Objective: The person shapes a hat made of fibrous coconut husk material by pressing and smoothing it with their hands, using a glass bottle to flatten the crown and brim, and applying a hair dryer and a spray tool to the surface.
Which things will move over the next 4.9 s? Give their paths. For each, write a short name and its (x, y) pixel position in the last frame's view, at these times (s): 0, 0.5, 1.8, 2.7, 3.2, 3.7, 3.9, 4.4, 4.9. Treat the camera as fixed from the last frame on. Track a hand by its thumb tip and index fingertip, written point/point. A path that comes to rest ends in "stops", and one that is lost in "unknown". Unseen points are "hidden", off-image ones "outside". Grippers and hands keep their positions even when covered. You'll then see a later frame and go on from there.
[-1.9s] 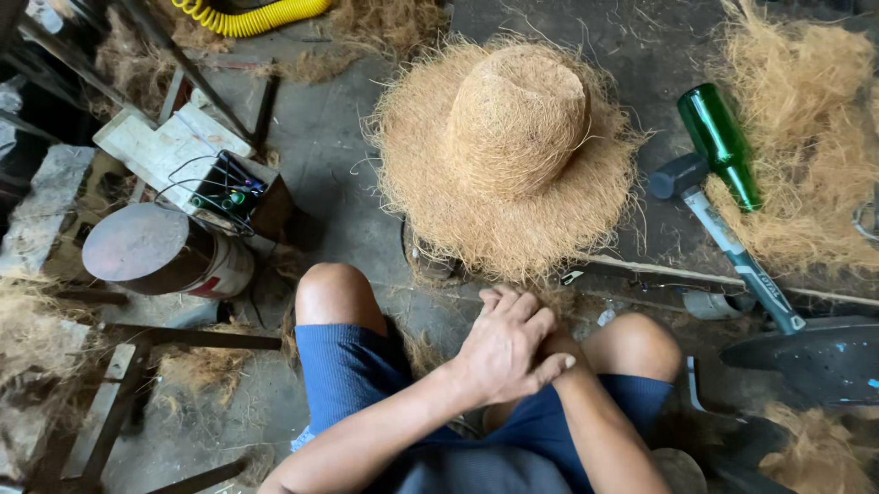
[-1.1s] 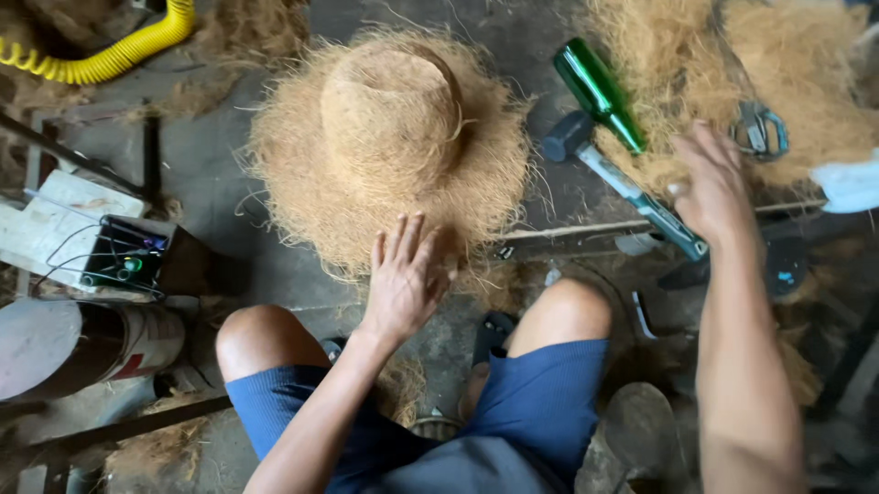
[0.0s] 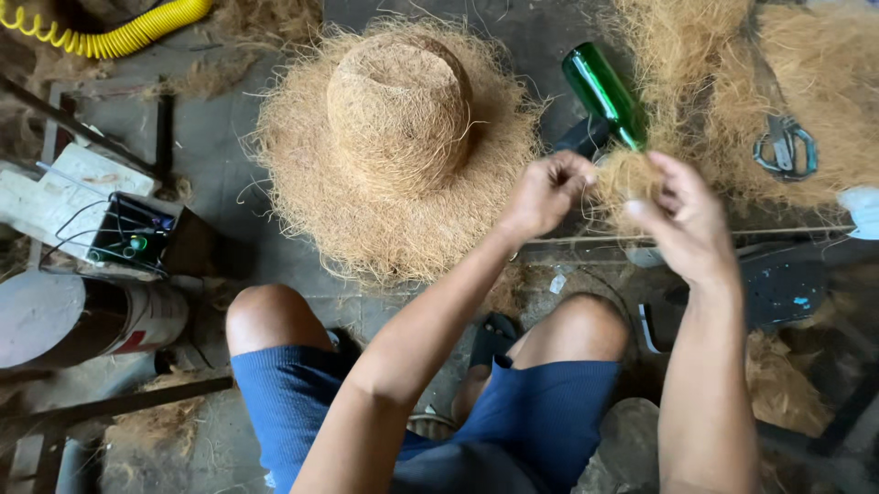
clump of coconut fibers: (625, 185) (625, 154) (670, 153) (802, 132) (676, 168) (568, 199) (452, 207) (384, 185) (387, 163)
left hand: (587, 181)/(594, 186) (608, 152)/(611, 156) (585, 136)/(604, 67) (709, 171)/(733, 108) (612, 131)/(614, 108) (554, 251)/(544, 170) (462, 210)/(444, 180) (397, 189)/(363, 150) (393, 179)/(354, 132)
right hand: (630, 205)/(654, 150) (600, 175)/(606, 158) (686, 168)/(689, 151) (847, 135)/(866, 124) unknown

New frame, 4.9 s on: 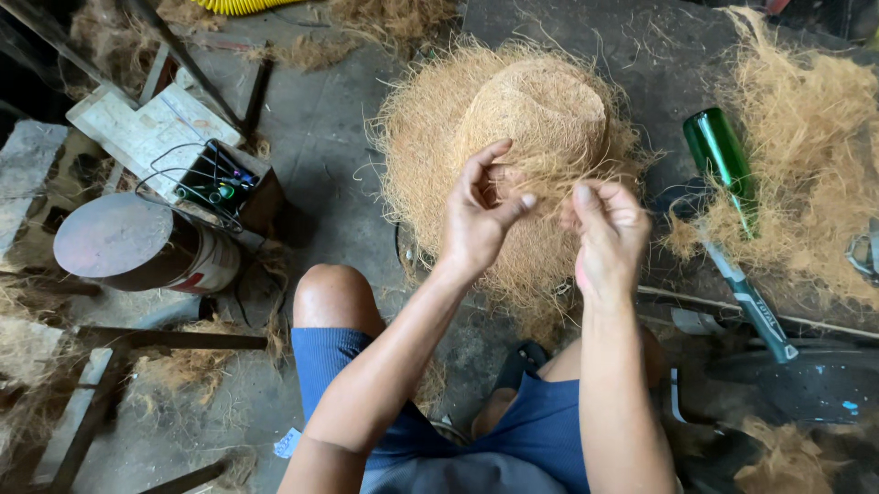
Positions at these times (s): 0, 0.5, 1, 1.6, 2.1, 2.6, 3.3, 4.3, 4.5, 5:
clump of coconut fibers: (549, 184) (546, 179) (563, 166) (561, 156) (568, 158) (538, 157) (533, 142) (551, 150) stops
left hand: (533, 198)/(507, 146) (534, 164)/(530, 163) (558, 186)/(552, 136) (542, 160)/(533, 108) (539, 159)/(535, 106) (497, 177)/(479, 123) (516, 146)/(513, 149) (544, 175)/(540, 175) (528, 164)/(526, 154) (545, 165)/(542, 160)
right hand: (581, 188)/(576, 185) (572, 165)/(572, 158) (581, 147)/(582, 137) (583, 156)/(591, 150) (643, 164)/(664, 141) (553, 174)/(582, 120) (549, 145)/(572, 96) (564, 171)/(563, 175) (568, 168)/(566, 172) (565, 165)/(560, 159)

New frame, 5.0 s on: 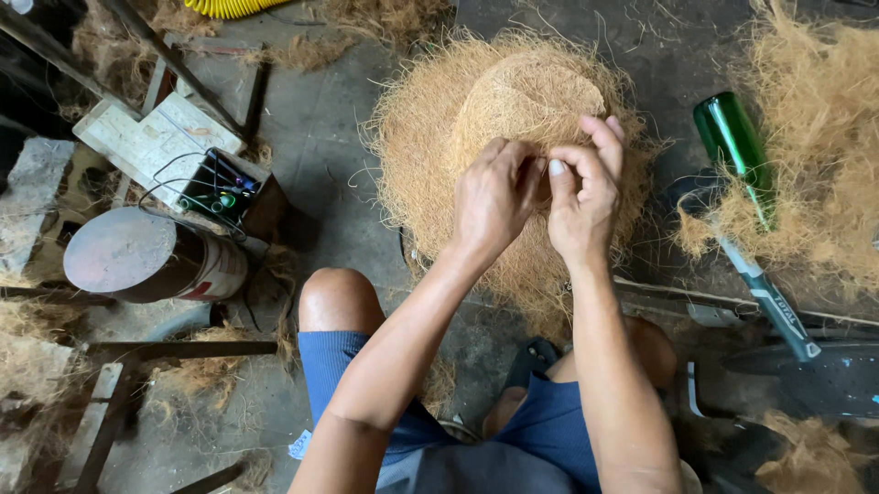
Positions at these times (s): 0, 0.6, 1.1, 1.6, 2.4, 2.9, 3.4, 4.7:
coconut fiber hat: (511, 158) (512, 160) (511, 160) (513, 160) (513, 160) (514, 152) (517, 172) (527, 175)
left hand: (538, 162)/(535, 157) (513, 163)/(517, 169) (379, 162)/(387, 163) (348, 189)/(326, 142) (562, 189)/(569, 130) (520, 161)/(481, 109) (490, 114)/(480, 65) (510, 138)/(500, 85)
right hand: (559, 160)/(554, 155) (542, 158)/(536, 116) (535, 159)/(540, 116) (588, 164)/(607, 141) (585, 142)/(589, 140) (637, 117)/(617, 93) (597, 205)/(592, 179) (598, 219)/(625, 188)

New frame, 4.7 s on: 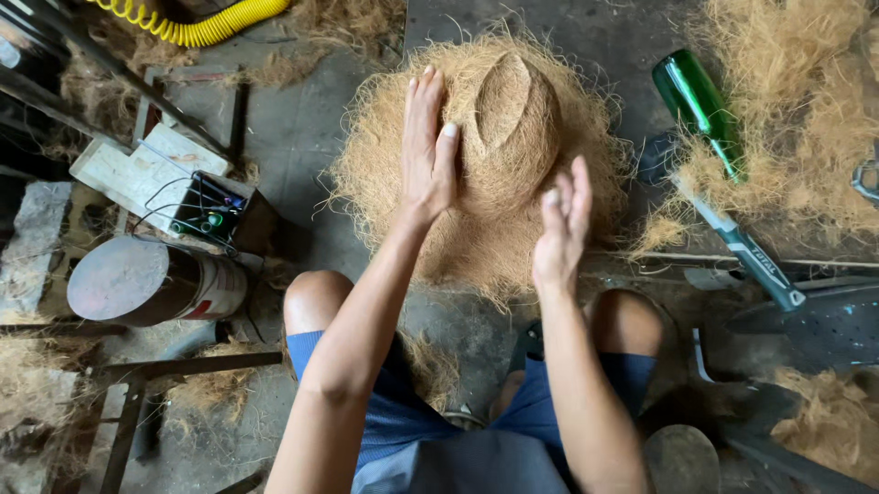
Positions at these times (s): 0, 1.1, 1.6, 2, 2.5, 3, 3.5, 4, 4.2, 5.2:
coconut fiber hat: (483, 158) (482, 157) (471, 159) (464, 157) (465, 156) (470, 154) (470, 154) (475, 154) (477, 155) (474, 112)
left hand: (453, 123)/(439, 74) (468, 138)/(439, 89) (440, 142)/(435, 101) (438, 120)/(442, 80) (456, 81)/(461, 77) (388, 72)/(388, 53) (425, 174)/(416, 151) (431, 157)/(427, 144) (421, 162)/(405, 119) (457, 180)/(429, 142)
right hand: (553, 192)/(580, 159) (582, 123)/(552, 107) (466, 130)/(477, 115) (476, 108)/(484, 117) (471, 122)/(477, 98) (513, 124)/(530, 97) (581, 192)/(588, 167) (556, 187)/(564, 160) (558, 160)/(574, 133) (608, 106)/(611, 88)

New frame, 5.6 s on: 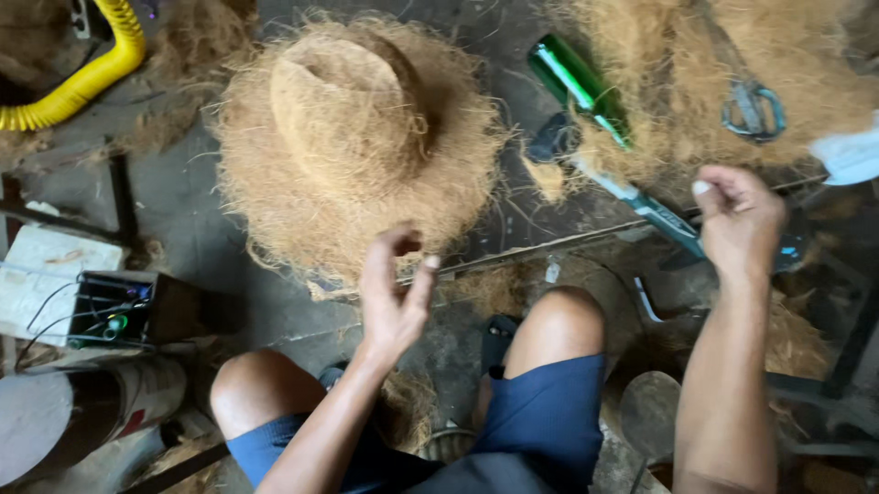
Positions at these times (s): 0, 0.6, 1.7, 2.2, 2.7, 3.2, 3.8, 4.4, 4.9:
small tuft of coconut fibers: (545, 178) (543, 180) (620, 155) (629, 194) (550, 173) (331, 177) (317, 193) (393, 175) (315, 178)
left hand: (431, 255)/(413, 223) (534, 200)/(538, 188) (486, 165)/(494, 177) (628, 195)/(626, 170) (534, 234)/(528, 163) (344, 172)/(321, 151) (331, 183)/(332, 179) (306, 206)/(320, 201) (340, 217)/(338, 221)
right hand: (695, 184)/(695, 170) (550, 191)/(547, 182) (614, 177)/(616, 164) (648, 179)/(648, 180) (593, 168)/(613, 134) (363, 169)/(358, 151) (347, 190)/(342, 163) (431, 151)/(431, 140) (339, 130)/(333, 124)

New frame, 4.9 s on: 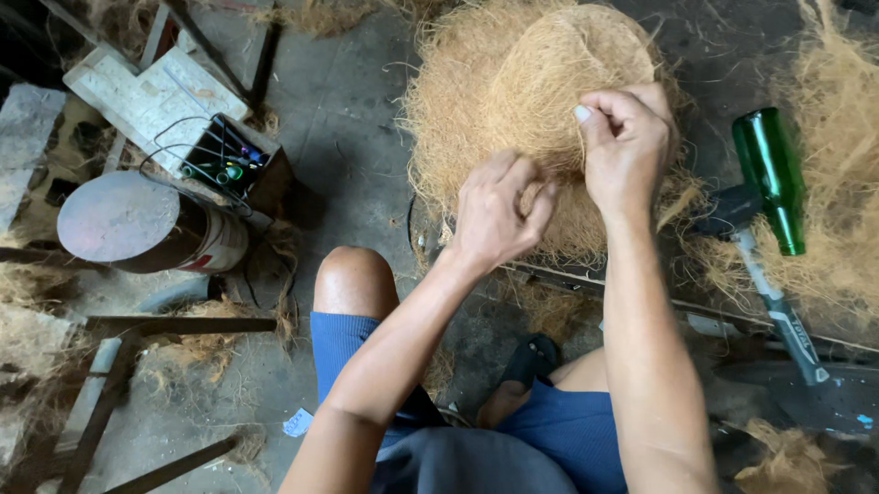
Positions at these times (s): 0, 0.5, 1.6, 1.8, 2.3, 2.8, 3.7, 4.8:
coconut fiber hat: (547, 118) (548, 119) (548, 121) (548, 120) (545, 119) (548, 121) (550, 104) outside
left hand: (546, 187)/(538, 188) (538, 137)/(570, 100) (568, 132)/(586, 94) (566, 124)/(586, 94) (563, 128)/(570, 83) (537, 124)/(530, 77) (523, 54)/(509, 35) unknown
right hand: (583, 108)/(584, 100) (615, 140)/(613, 144) (577, 147)/(585, 157) (604, 182)/(611, 191) (696, 266)/(705, 255) (548, 147)/(562, 95) (698, 21)/outside unknown

